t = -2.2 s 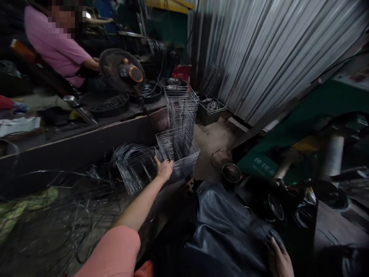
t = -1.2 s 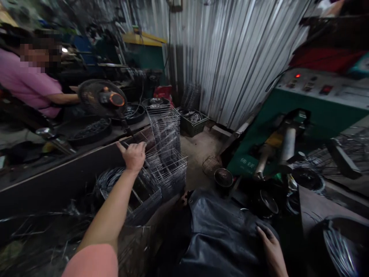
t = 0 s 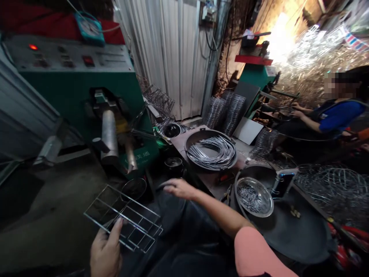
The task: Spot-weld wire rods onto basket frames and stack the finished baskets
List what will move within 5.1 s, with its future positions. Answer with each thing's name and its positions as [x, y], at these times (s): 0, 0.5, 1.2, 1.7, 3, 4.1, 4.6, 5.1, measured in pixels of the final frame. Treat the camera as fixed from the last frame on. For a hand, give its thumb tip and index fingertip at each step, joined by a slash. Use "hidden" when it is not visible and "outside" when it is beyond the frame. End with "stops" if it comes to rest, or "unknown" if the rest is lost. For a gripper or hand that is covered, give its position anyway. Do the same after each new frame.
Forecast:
rectangular wire basket frame: [123, 219] [131, 213] [132, 212] [130, 223] [115, 201] [116, 190] [116, 190] [113, 191]
curved wire rods: hidden hidden [209, 143] hidden [148, 170] [147, 163] stops
left hand: [122, 217]/[124, 216] [132, 213]/[129, 215] [132, 211]/[129, 213] [128, 219]/[128, 219] [108, 193]/[111, 197] [113, 180]/[114, 185] [113, 179]/[113, 183] [113, 178]/[112, 183]
right hand: [163, 188]/[158, 188] [211, 160]/[209, 161] [213, 146]/[210, 144] unknown

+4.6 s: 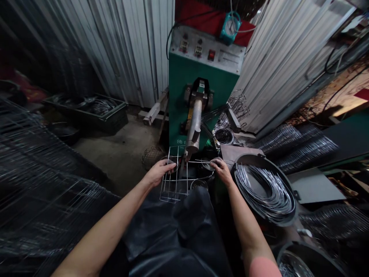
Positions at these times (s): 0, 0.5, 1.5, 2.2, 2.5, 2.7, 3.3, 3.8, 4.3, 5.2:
rectangular wire basket frame: [175, 175] [173, 174] [173, 174] [174, 174] [173, 175] [173, 174] [176, 174] [176, 172] [177, 170] [177, 165]
curved wire rods: [202, 162] [202, 162] [204, 166] [203, 166] [203, 165] [203, 166] [209, 175] [199, 167] [198, 165] [197, 160]
right hand: [211, 163]/[209, 164] [211, 163]/[209, 164] [218, 175]/[215, 170] [214, 175]/[211, 171] [214, 175]/[211, 171] [214, 174]/[210, 170] [223, 189]/[220, 187] [204, 173]/[203, 173] [201, 168]/[200, 169] [200, 163]/[200, 164]

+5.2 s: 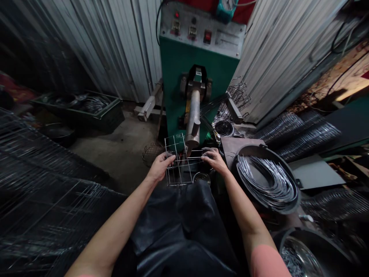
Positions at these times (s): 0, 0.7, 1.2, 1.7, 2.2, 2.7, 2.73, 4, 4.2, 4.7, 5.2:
rectangular wire basket frame: [178, 161] [179, 164] [177, 167] [179, 173] [180, 170] [178, 165] [178, 165] [166, 192] [163, 202] [179, 174] [180, 173]
curved wire rods: [198, 155] [199, 153] [198, 163] [202, 162] [202, 159] [201, 156] [201, 156] [199, 181] [196, 188] [201, 159] [201, 158]
left hand: [177, 156]/[174, 158] [177, 156]/[174, 159] [175, 164]/[172, 167] [178, 165]/[174, 169] [179, 163]/[176, 166] [178, 159]/[174, 161] [178, 158]/[174, 161] [165, 189]/[165, 175] [159, 198]/[160, 181] [178, 165]/[175, 154] [178, 162]/[176, 154]
right hand: [201, 157]/[201, 159] [201, 156]/[202, 157] [203, 164]/[203, 163] [210, 161]/[208, 160] [210, 158]/[209, 158] [207, 156]/[210, 161] [207, 156]/[210, 160] [208, 180]/[206, 179] [205, 184]/[203, 183] [209, 158]/[209, 157] [209, 155]/[208, 156]

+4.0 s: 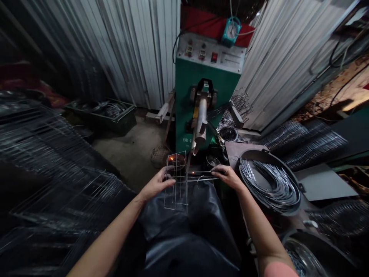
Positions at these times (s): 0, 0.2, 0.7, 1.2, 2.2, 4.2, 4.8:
rectangular wire basket frame: [176, 182] [173, 190] [187, 170] [187, 169] [168, 220] [176, 203] [178, 201]
curved wire rods: [204, 175] [201, 181] [206, 158] [206, 157] [207, 155] hidden [199, 177]
left hand: [175, 179]/[175, 169] [171, 186]/[171, 173] [186, 161]/[183, 152] [186, 159]/[184, 152] [152, 190]/[161, 188] [175, 208]/[169, 197] [173, 203]/[168, 194]
right hand: [212, 174]/[210, 174] [209, 177]/[208, 177] [214, 156]/[213, 157] [213, 155]/[213, 156] [228, 210]/[215, 203] unknown

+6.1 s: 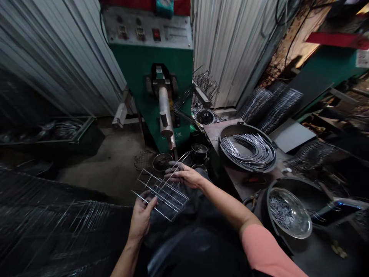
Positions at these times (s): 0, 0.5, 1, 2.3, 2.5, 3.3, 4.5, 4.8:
rectangular wire basket frame: [161, 195] [162, 194] [167, 178] [171, 162] [172, 162] [168, 159] [165, 156] [165, 159]
curved wire rods: [179, 164] [181, 167] [184, 155] [182, 142] [182, 140] [180, 139] [179, 141] [178, 142]
left hand: [157, 196]/[151, 190] [159, 196]/[153, 190] [162, 180]/[158, 175] [166, 159]/[162, 155] [167, 159]/[163, 156] [164, 159]/[159, 159] [161, 155]/[155, 156] [161, 155]/[156, 156]
right hand: [174, 176]/[170, 164] [175, 168]/[173, 168] [178, 154]/[179, 153] [178, 137]/[181, 138] [178, 137]/[181, 139] [178, 135]/[180, 138] stops

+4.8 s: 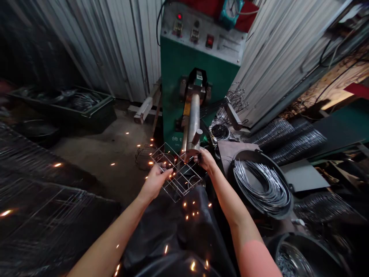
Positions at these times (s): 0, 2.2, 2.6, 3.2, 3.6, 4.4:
rectangular wire basket frame: [176, 172] [160, 259] outside [180, 273] [177, 248] [182, 270]
curved wire rods: [193, 156] [165, 232] [171, 235] [183, 166] [180, 162] [186, 164]
left hand: [174, 168]/[167, 167] [143, 197]/[138, 183] [157, 232]/[157, 223] [169, 170]/[167, 174] [168, 173]/[173, 166] [172, 170]/[176, 163]
right hand: [195, 147]/[196, 150] [157, 237]/[159, 237] [171, 269]/[176, 238] [203, 176]/[200, 169] [199, 172]/[193, 161] [197, 171]/[191, 163]

